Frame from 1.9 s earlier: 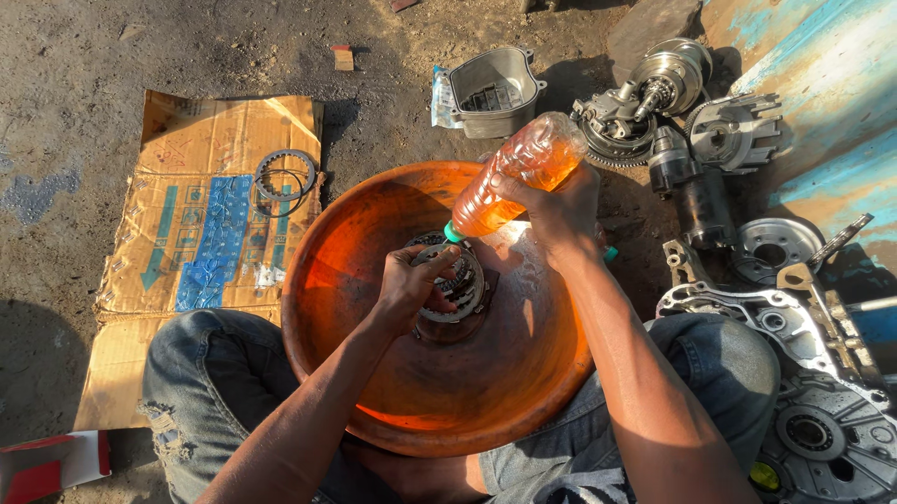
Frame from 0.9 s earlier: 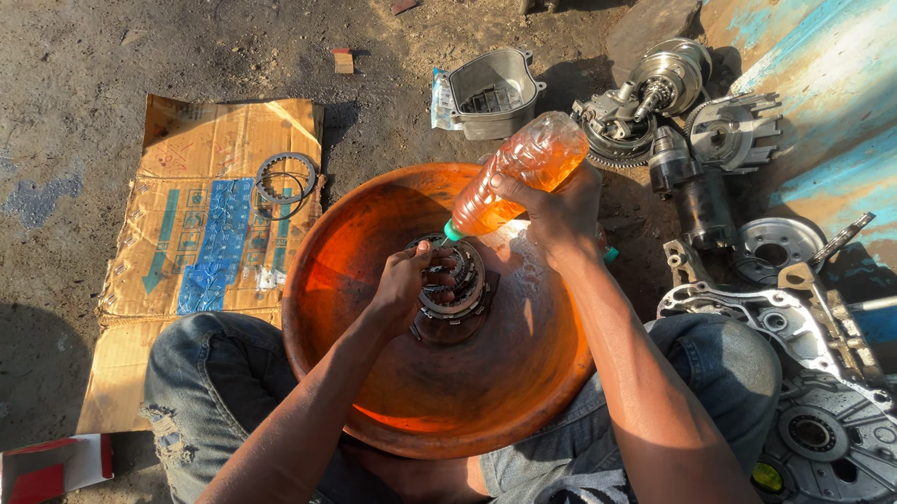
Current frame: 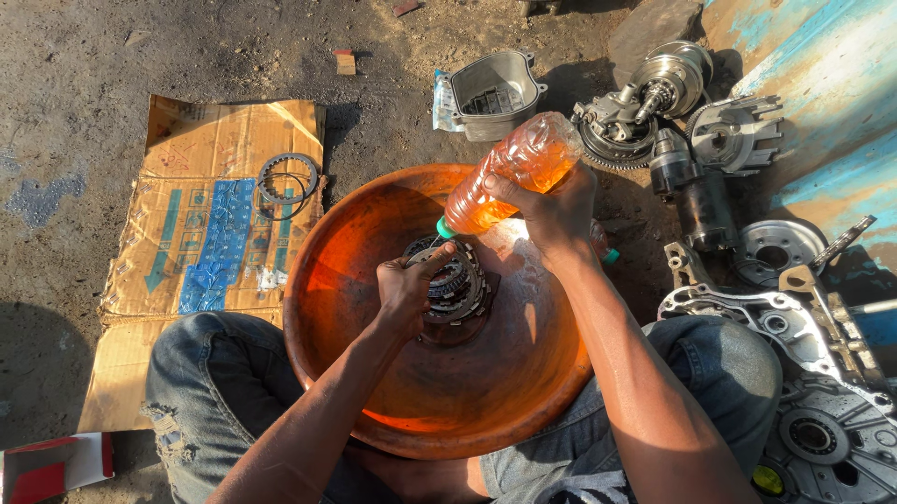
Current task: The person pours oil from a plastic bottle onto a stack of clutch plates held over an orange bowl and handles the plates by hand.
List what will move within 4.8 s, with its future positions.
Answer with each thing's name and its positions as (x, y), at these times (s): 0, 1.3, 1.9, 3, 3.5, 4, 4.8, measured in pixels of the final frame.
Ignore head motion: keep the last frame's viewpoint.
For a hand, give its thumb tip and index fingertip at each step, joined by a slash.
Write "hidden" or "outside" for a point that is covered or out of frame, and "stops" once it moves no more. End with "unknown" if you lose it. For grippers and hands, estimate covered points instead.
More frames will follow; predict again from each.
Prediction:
plastic bottle of amber oil with green cap: (513, 175) (508, 180) (507, 182) (504, 185) (507, 184) (503, 185) (498, 187)
left hand: (449, 247)/(442, 267) (430, 250)/(450, 264) (440, 293)/(447, 258) (450, 308)/(441, 248) (438, 294)/(446, 251) (425, 309)/(407, 259) (415, 249)/(428, 257)
right hand: (492, 184)/(509, 154) (488, 187)/(502, 158) (485, 190)/(496, 164) (484, 193)/(495, 164) (490, 191)/(499, 163) (486, 194)/(498, 161) (479, 197)/(490, 165)

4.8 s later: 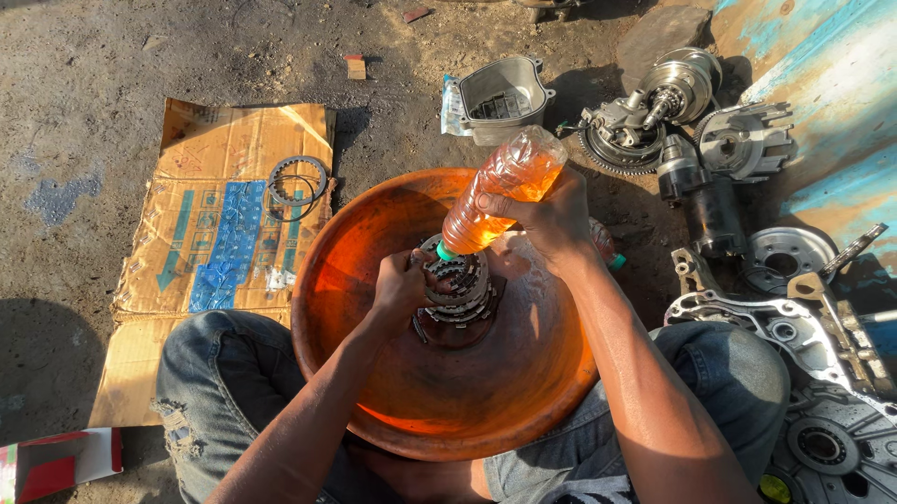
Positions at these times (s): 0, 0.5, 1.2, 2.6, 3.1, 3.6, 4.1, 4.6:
plastic bottle of amber oil with green cap: (505, 190) (504, 190) (512, 179) (501, 184) (507, 182) (518, 174) stops
toothed steel clutch plate: (451, 270) (450, 250) (455, 270) (453, 268) (410, 263) (448, 276) (451, 288) (450, 285)
left hand: (423, 252)/(435, 260) (434, 268)/(434, 246) (426, 254)/(437, 256) (416, 257)/(431, 262) (376, 223)/(449, 256) (414, 240)/(449, 245) (443, 248)/(433, 268) (425, 254)/(422, 265)
right hand: (486, 201)/(497, 169) (484, 200)/(497, 166) (488, 190)/(505, 162) (478, 197)/(495, 166) (486, 194)/(502, 162) (495, 188)/(516, 156) stops

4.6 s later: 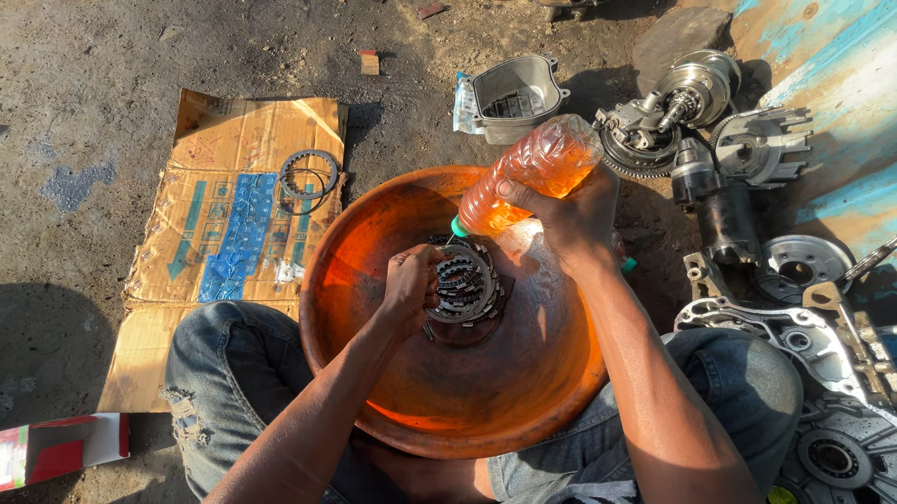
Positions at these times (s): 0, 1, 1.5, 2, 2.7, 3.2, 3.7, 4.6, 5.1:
toothed steel clutch plate: (460, 283) (458, 280) (455, 282) (453, 284) (463, 266) (472, 262) (463, 281) (462, 276) (457, 266)
left hand: (436, 251)/(433, 262) (444, 249)/(445, 259) (440, 239)/(443, 262) (436, 234)/(440, 270) (428, 250)/(447, 255) (433, 252)/(455, 258) (421, 242)/(442, 272) (458, 282)/(445, 267) (456, 283)/(445, 266)

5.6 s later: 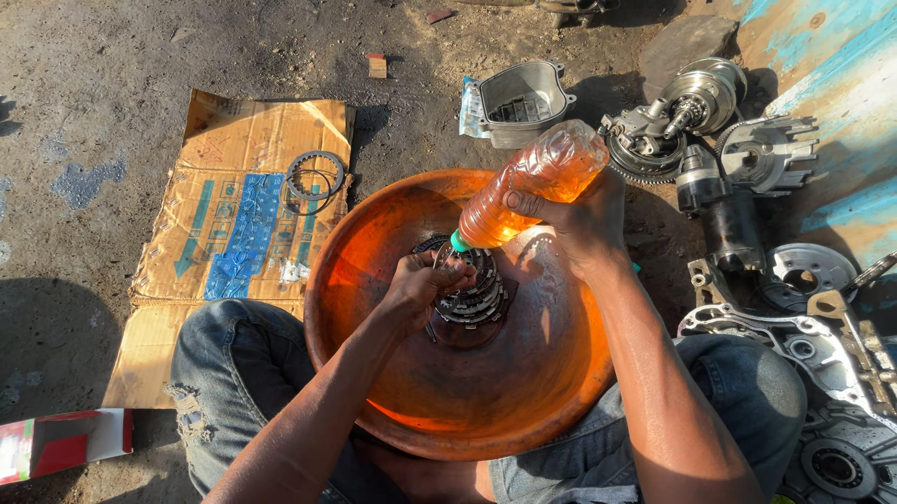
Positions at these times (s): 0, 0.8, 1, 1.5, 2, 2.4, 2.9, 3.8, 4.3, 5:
plastic bottle of amber oil with green cap: (533, 183) (540, 175) (545, 173) (538, 173) (530, 178) (525, 183) (516, 195) (544, 183) (545, 180) (557, 170)
toothed steel clutch plate: (454, 272) (453, 280) (459, 273) (456, 274) (458, 269) (465, 274) (454, 264) (442, 252) stops
left hand: (459, 267)/(460, 265) (441, 242)/(468, 281) (439, 234)/(455, 278) (421, 243)/(436, 272) (419, 235)/(443, 246) (424, 234)/(461, 246) (420, 226)/(474, 228) (399, 230)/(448, 222) (399, 240)/(450, 233) (390, 238)/(451, 226)
right hand: (512, 201)/(528, 166) (521, 191)/(542, 156) (527, 187)/(547, 155) (519, 184)/(544, 153) (510, 194)/(530, 160) (506, 198)/(525, 163) (496, 214)/(512, 168) (519, 199)/(534, 169) (519, 196)/(538, 170) (534, 186)/(552, 160)

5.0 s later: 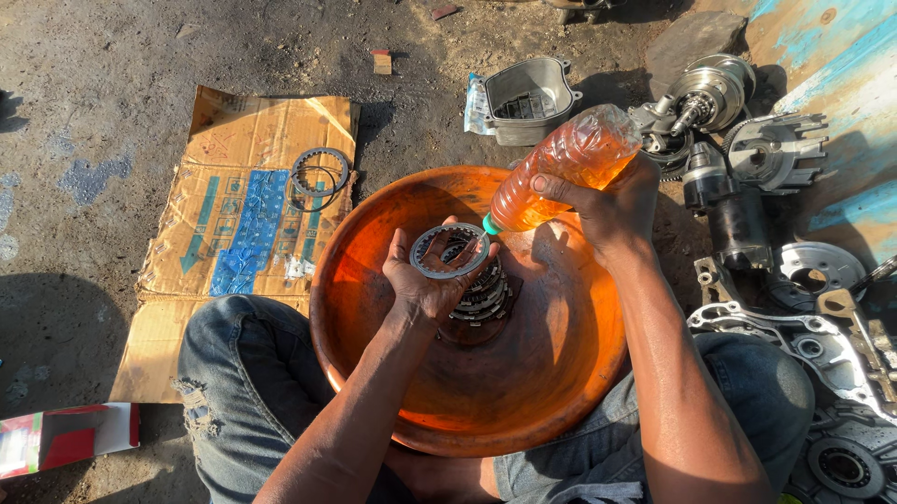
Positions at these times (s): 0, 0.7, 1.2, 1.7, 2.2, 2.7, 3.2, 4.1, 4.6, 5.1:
plastic bottle of amber oil with green cap: (563, 168) (553, 177) (606, 164) (577, 183) (567, 181) (566, 180) (566, 180) (563, 186) (588, 177) (553, 178)
toothed steel clutch plate: (450, 251) (476, 268) (460, 252) (457, 254) (323, 174) (327, 167) stops
thin black metal ring: hidden hidden hidden hidden hidden hidden hidden (472, 264) (472, 268) (475, 284)
left hand: (395, 235)/(456, 223) (451, 230)/(486, 229) (444, 203)/(480, 220) (467, 216)/(466, 230) (285, 137)/(322, 157) (289, 186)/(294, 200) (408, 227)/(420, 216) (454, 229)/(451, 224) (469, 249)/(469, 256) (469, 264)/(467, 234)
right hand: (541, 183)/(559, 158) (533, 193)/(554, 158) (618, 146)/(610, 151) (598, 167)/(581, 179) (590, 164)/(574, 172) (587, 158)/(572, 170) (589, 160)/(570, 172) (584, 164)/(566, 174) (583, 171)/(592, 162) (533, 188)/(552, 155)

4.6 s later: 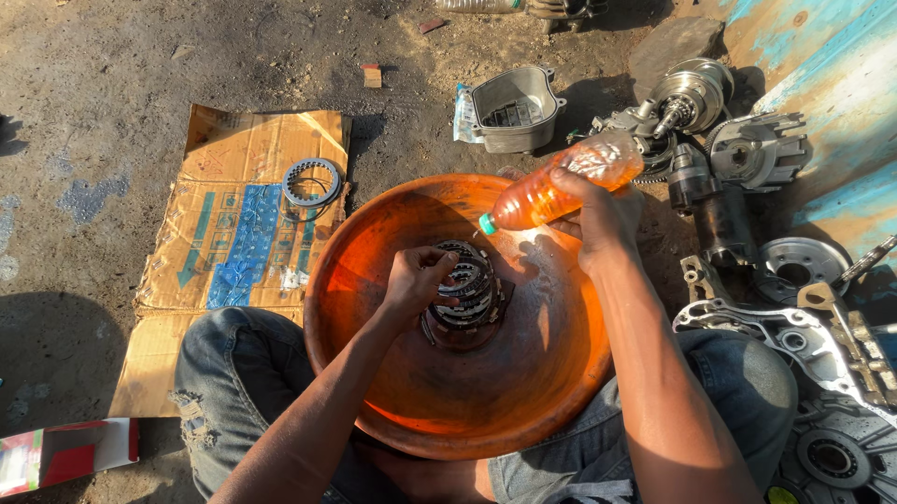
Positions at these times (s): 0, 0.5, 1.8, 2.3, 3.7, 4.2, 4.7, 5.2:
plastic bottle of amber oil with green cap: (565, 182) (529, 184) (523, 186) (521, 193) (524, 186) (527, 182) (528, 176) (520, 182)
thin black metal ring: (460, 274) (463, 289) (469, 319) (476, 313) (463, 286) (466, 275) (466, 271) (470, 268)
left hand: (455, 255)/(455, 262) (456, 270)/(453, 241) (454, 255)/(457, 260) (466, 271)/(462, 255) (447, 256)/(450, 257) (435, 258)/(445, 249) (434, 255)/(441, 248) (428, 255)/(443, 245)
right hand: (559, 176)/(569, 168) (510, 194)/(528, 162) (500, 200)/(521, 169) (497, 207)/(514, 174) (501, 200)/(520, 168) (504, 196)/(522, 166) (507, 191)/(526, 162) (498, 198)/(516, 165)

